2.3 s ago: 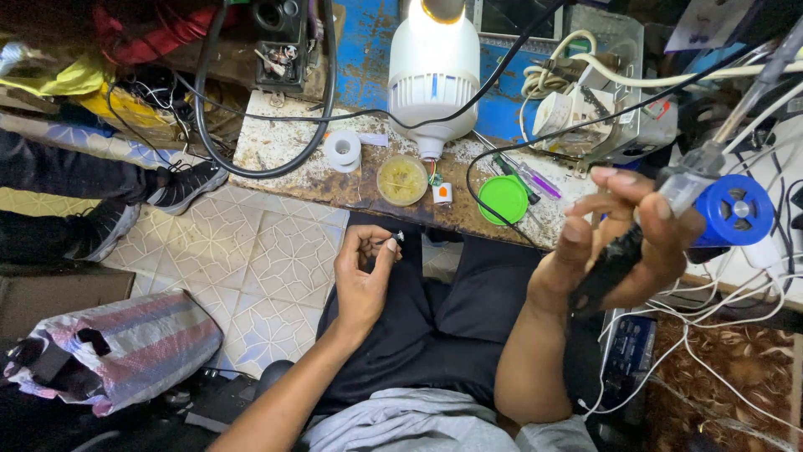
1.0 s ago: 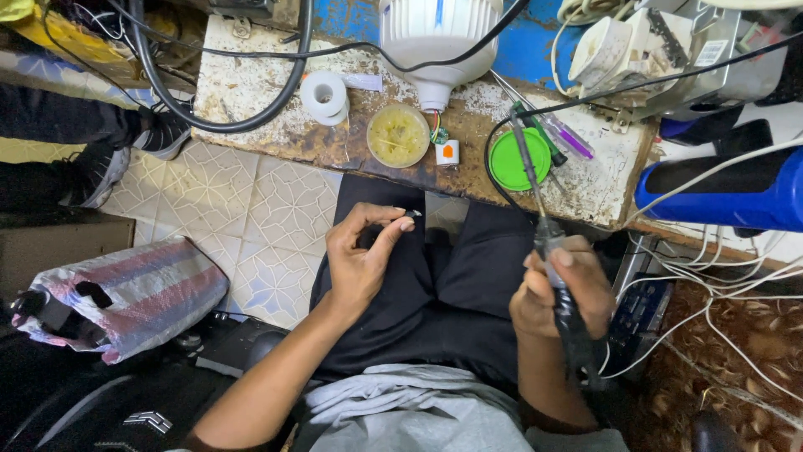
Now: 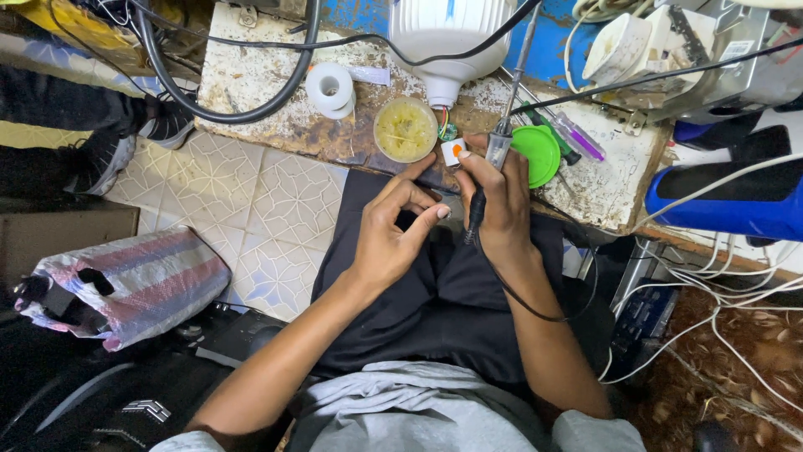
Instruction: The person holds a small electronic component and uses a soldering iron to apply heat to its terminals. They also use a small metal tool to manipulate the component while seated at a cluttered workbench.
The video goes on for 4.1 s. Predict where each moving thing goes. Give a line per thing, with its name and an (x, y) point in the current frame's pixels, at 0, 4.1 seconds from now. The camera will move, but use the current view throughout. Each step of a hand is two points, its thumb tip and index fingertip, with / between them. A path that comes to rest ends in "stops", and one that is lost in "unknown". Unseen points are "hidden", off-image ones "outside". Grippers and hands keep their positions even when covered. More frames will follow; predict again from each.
small black component with metal tip: (442, 215) (423, 212)
white cylindrical cap with red button: (454, 152) (441, 173)
left hand: (443, 205)/(433, 206) (419, 204)/(412, 208)
right hand: (461, 171)/(463, 154) (584, 235)/(576, 197)

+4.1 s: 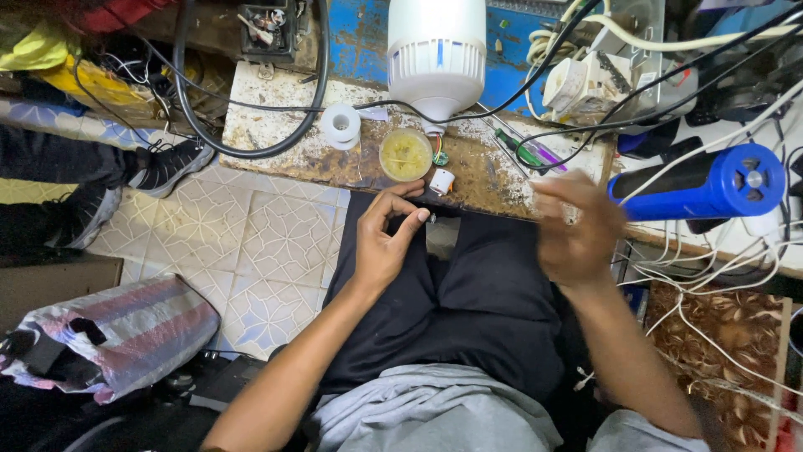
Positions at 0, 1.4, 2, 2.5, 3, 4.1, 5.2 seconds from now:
left hand: (425, 209)/(419, 214) (434, 212)/(428, 216) (441, 213)/(435, 216) (440, 212)/(431, 214) (439, 213)/(430, 215) (448, 217)/(437, 216) (443, 213)/(432, 214)
right hand: (564, 212)/(553, 185) (454, 182)/(455, 164) (453, 185)/(458, 162) (446, 185)/(450, 166) (446, 188)/(444, 173) (447, 189)/(447, 183) (443, 188)/(444, 180)

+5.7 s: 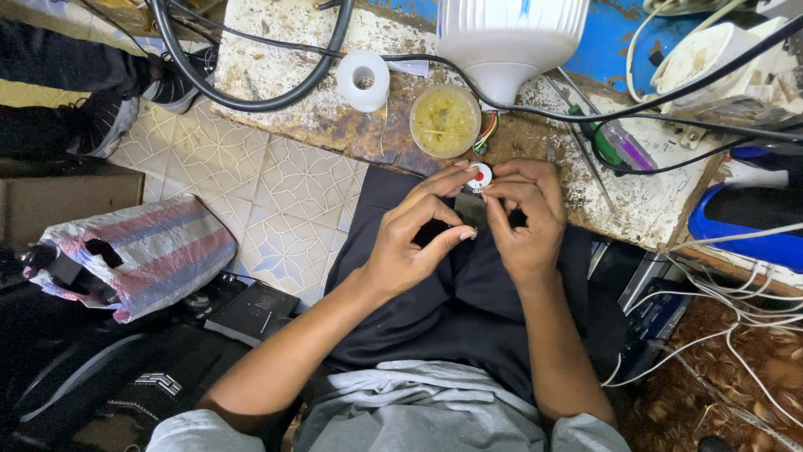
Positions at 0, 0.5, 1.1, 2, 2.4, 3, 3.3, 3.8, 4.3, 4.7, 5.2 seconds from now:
white cylindrical cap with red button: (478, 176) (478, 176) (478, 178) (478, 169) (476, 165) stops
metal tweezers: (592, 169) (592, 169) (592, 169) (590, 163) (594, 167) (580, 159) (565, 168) stops
right hand: (487, 185)/(485, 185) (490, 185)/(486, 187) (495, 182)/(492, 173) (594, 168)/(595, 159) (596, 180)/(605, 183) (591, 173)/(593, 165) (586, 162)/(569, 168) (586, 168)/(572, 166) (578, 165)/(565, 165) stops

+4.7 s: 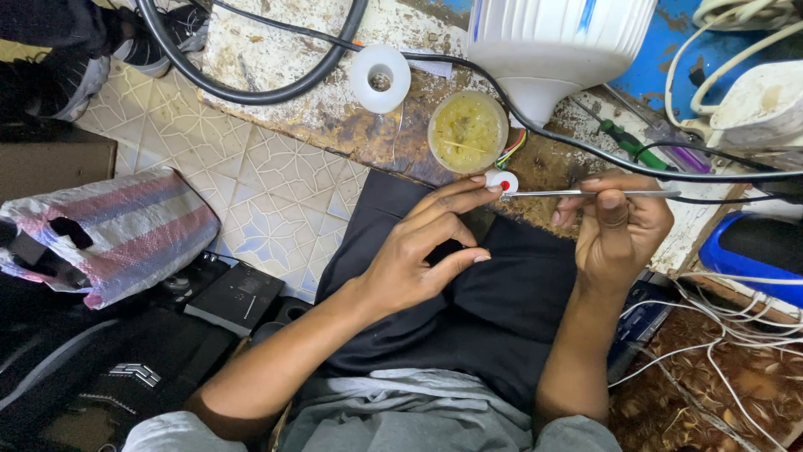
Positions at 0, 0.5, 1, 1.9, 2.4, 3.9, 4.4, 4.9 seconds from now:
right hand: (609, 192)/(588, 187) (611, 191)/(587, 186) (615, 192)/(594, 188) (616, 197)/(605, 190) (608, 193)/(593, 185) (600, 201)/(587, 196) (603, 201)/(591, 196) (612, 202)/(600, 197)

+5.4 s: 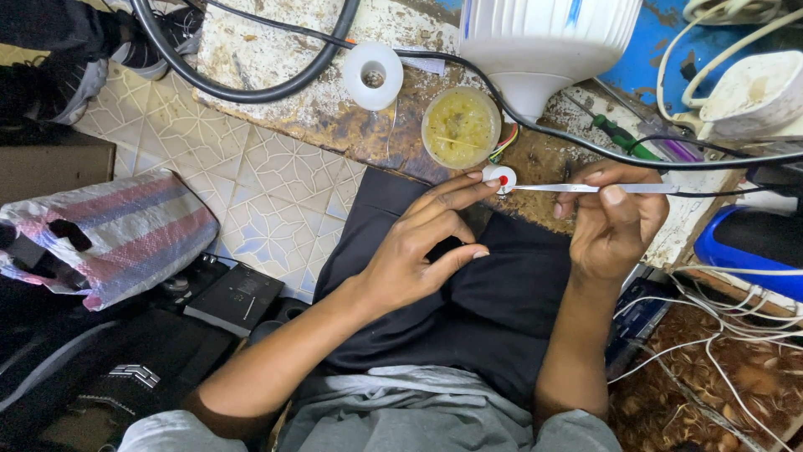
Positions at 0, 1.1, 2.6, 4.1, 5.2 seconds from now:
small black component with metal tip: hidden hidden (471, 227) (462, 204) (467, 209)
left hand: (485, 252)/(472, 248) (485, 251)/(470, 247) (462, 219)/(455, 217) (447, 203)/(443, 196) (452, 207)/(440, 205)
right hand: (607, 190)/(596, 186) (600, 180)/(585, 178) (602, 185)/(583, 181) (598, 191)/(584, 185) (597, 200)/(613, 198)

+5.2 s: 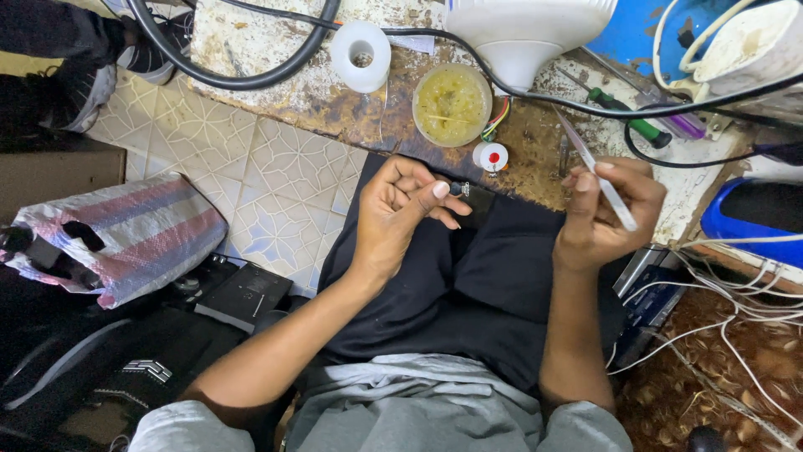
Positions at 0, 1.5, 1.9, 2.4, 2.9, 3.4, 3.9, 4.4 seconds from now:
small black component with metal tip: (459, 188) (478, 229) (479, 230) (478, 230) (479, 230) (475, 217) (469, 201) (465, 196)
metal tweezers: (596, 172) (527, 229) (524, 229) (533, 229) (540, 226) (555, 222) (556, 190) (542, 163)
left hand: (444, 186)/(432, 185) (469, 217)/(481, 172) (469, 218)/(480, 171) (469, 219)/(480, 172) (469, 219)/(481, 170) (464, 209)/(474, 173) (453, 196)/(460, 169) (447, 192)/(453, 176)
right hand: (590, 173)/(607, 171) (513, 241)/(518, 225) (515, 238)/(514, 224) (532, 238)/(527, 220) (540, 238)/(537, 219) (556, 236)/(552, 215) (552, 190)/(543, 182) (533, 182)/(529, 174)

